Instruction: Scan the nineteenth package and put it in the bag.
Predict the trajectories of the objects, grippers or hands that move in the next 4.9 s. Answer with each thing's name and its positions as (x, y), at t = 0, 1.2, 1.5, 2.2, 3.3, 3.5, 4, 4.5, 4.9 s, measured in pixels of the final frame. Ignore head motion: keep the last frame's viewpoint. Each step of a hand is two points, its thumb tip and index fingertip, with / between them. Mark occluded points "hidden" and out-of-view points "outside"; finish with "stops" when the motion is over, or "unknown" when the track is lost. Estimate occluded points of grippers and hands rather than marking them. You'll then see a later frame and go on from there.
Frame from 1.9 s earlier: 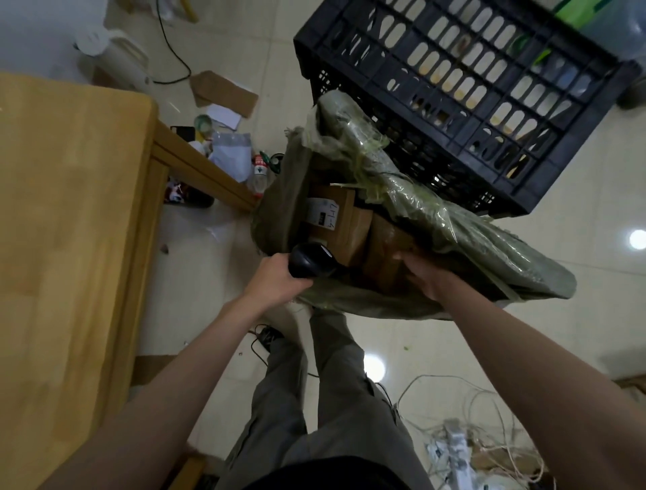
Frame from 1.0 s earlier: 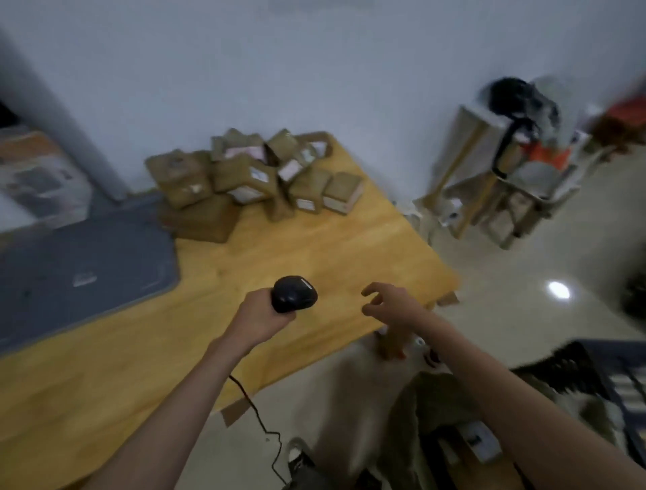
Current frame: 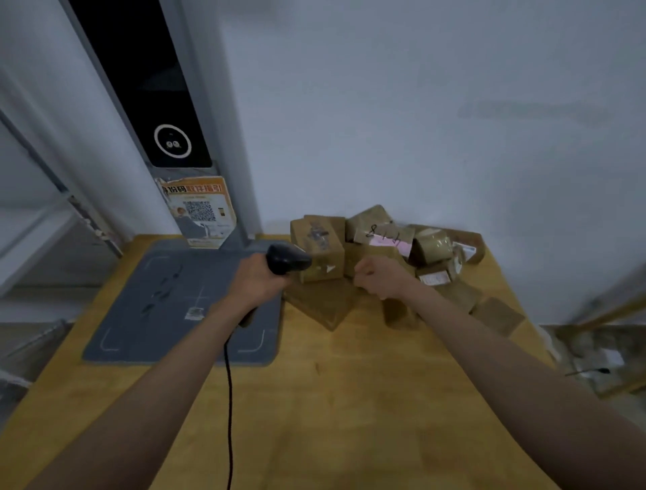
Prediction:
black barcode scanner: (287, 260) (298, 263) (285, 319) (293, 392) (358, 337) (348, 321) (377, 323) (355, 347) (350, 358)
taped cardboard box with printed lettering: (318, 248) (322, 275) (325, 315) (371, 395) (412, 319) (390, 336) (403, 362) (410, 302) (404, 293)
left hand: (284, 279)/(277, 283) (304, 280)/(298, 288) (296, 341)/(292, 340) (319, 418)/(311, 382) (385, 367)/(375, 324) (375, 358)/(360, 316) (396, 356)/(393, 328) (362, 375)/(355, 354) (351, 392)/(353, 352)
right hand: (355, 277)/(355, 274) (342, 269)/(345, 269) (342, 328)/(353, 324) (360, 476)/(427, 365) (424, 377)/(463, 294) (420, 369)/(446, 299) (443, 364)/(458, 305) (452, 324)/(465, 293) (444, 324)/(476, 284)

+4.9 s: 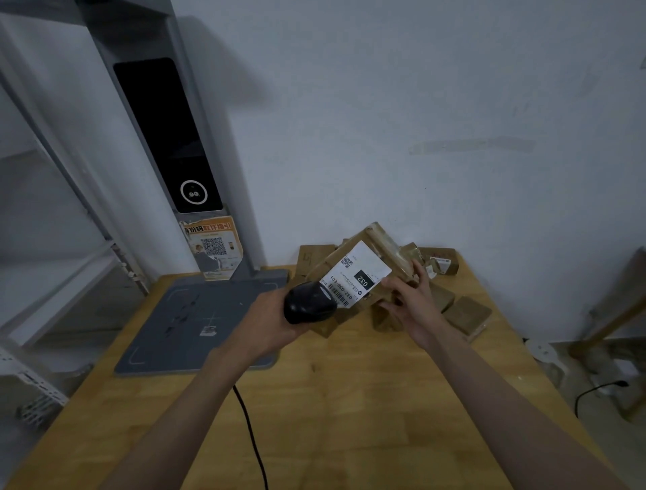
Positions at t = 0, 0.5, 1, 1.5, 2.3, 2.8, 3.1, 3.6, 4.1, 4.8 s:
black barcode scanner: (308, 303) (299, 307) (299, 303) (317, 282) (484, 471) outside outside outside outside outside
taped cardboard box with printed lettering: (358, 273) (352, 273) (351, 269) (378, 283) outside outside outside outside outside outside
left hand: (309, 325)/(310, 300) (300, 329)/(298, 299) (299, 326)/(297, 296) (324, 300)/(323, 281) outside outside outside outside outside outside
right hand: (378, 282)/(406, 257) (375, 283)/(406, 257) (374, 280)/(402, 256) (391, 293)/(427, 265) outside outside outside outside outside outside

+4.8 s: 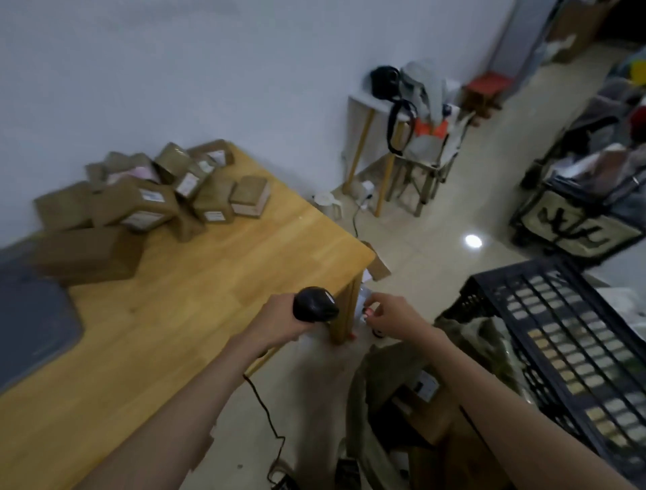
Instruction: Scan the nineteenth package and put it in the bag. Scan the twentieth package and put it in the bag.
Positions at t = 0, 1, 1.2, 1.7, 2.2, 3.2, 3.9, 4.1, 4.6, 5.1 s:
black barcode scanner: (315, 305) (153, 211) (160, 187) (205, 177) (231, 186) (203, 251) (200, 251) (196, 246) (200, 255) (192, 258)
small box with white label marked 4-3-2: (250, 195) (250, 195) (250, 195) (244, 193) (256, 202) (237, 249) (234, 250) (231, 243) (236, 261) (235, 259)
left hand: (312, 325)/(306, 324) (158, 228)/(154, 228) (168, 200)/(162, 200) (211, 185)/(208, 186) (239, 192)/(236, 194) (213, 256)/(210, 265) (211, 255)/(208, 255) (207, 251)/(203, 249) (203, 266)/(201, 261) (193, 269)/(191, 255)
right hand: (367, 318)/(364, 308) (220, 208)/(220, 203) (221, 183)/(226, 186) (247, 184)/(247, 174) (256, 194)/(262, 185) (248, 246)/(249, 234) (242, 254)/(241, 231) (236, 240)/(242, 230) (252, 271)/(246, 249) (253, 269)/(234, 239)

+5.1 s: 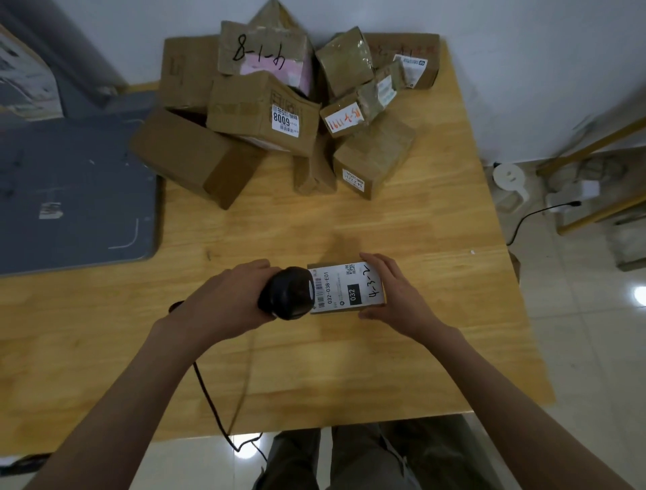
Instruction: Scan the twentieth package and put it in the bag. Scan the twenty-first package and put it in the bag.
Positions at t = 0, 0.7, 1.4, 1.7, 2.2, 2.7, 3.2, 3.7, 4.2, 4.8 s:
black barcode scanner: (287, 293) (280, 300) (330, 320) (364, 416) outside outside outside outside (272, 378) (221, 208)
small box with white label marked 4-3-2: (346, 286) (345, 287) (375, 347) (398, 462) outside outside outside outside hidden hidden
left hand: (280, 311)/(287, 290) (270, 321)/(275, 302) (323, 342)/(322, 334) (350, 440)/(344, 433) outside outside outside outside (261, 402)/(258, 397) (220, 238)/(219, 233)
right hand: (361, 317)/(362, 254) (360, 318)/(363, 256) (375, 379)/(405, 323) (372, 468)/(435, 430) outside outside outside outside (362, 422)/(382, 382) (319, 236)/(332, 206)

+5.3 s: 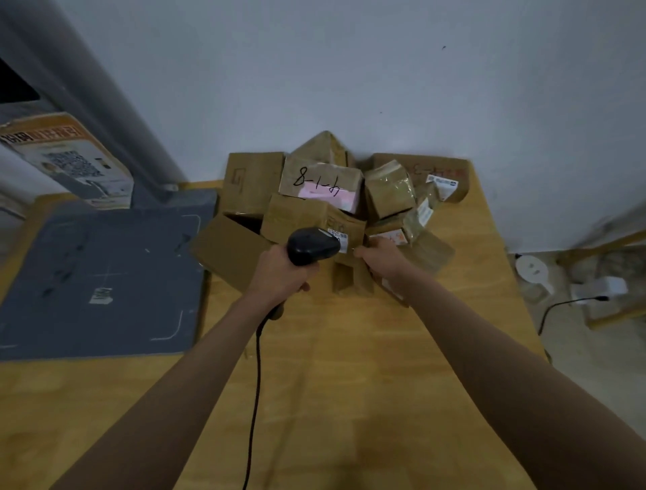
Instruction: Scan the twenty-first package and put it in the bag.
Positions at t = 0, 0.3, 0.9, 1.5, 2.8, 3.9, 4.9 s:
black barcode scanner: (312, 245) (307, 248) (273, 442) (291, 476) (258, 422) (327, 412) (293, 384)
cardboard box with 6008 sticker: (311, 222) (310, 227) (324, 343) (353, 430) (350, 394) stops
left hand: (314, 266)/(311, 265) (311, 267)/(306, 268) (272, 478)/(273, 436) outside (271, 450)/(269, 430) (312, 434)/(317, 413) (308, 404)/(303, 402)
right hand: (348, 250)/(356, 253) (341, 243)/(354, 237) (377, 374)/(383, 384) (377, 485)/(401, 458) (366, 458)/(368, 407) (373, 452)/(380, 387) (354, 458)/(398, 396)

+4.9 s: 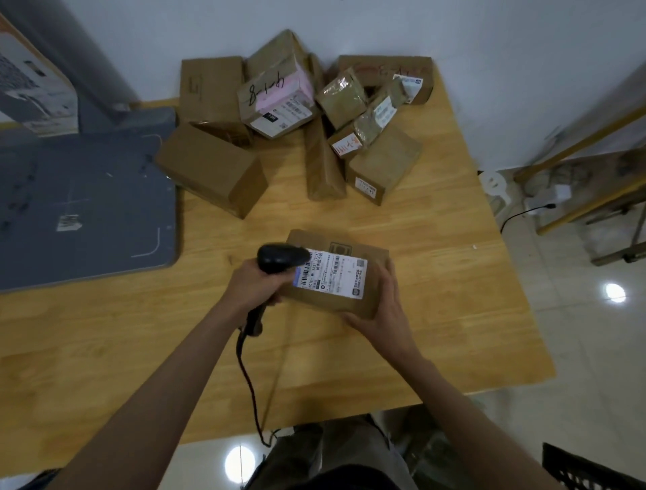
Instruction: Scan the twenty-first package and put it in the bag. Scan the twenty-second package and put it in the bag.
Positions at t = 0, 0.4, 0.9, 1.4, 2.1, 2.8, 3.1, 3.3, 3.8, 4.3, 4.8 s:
black barcode scanner: (280, 259) (301, 255) (383, 346) outside outside outside outside (398, 465) (239, 332) (328, 204) (363, 171)
cardboard box with 6008 sticker: (334, 274) (358, 273) (431, 372) outside outside outside outside outside hidden hidden hidden
left hand: (295, 273)/(290, 273) (314, 272)/(310, 271) (386, 373)/(380, 369) outside outside outside outside outside/(372, 480) (234, 362)/(221, 360) (322, 229)/(316, 227) (365, 190)/(358, 187)
right hand: (340, 315)/(375, 262) (391, 289)/(404, 271) (452, 429)/(493, 416) outside outside outside outside outside/(491, 471) (346, 353)/(359, 326) (393, 232)/(403, 216) (401, 150)/(418, 128)

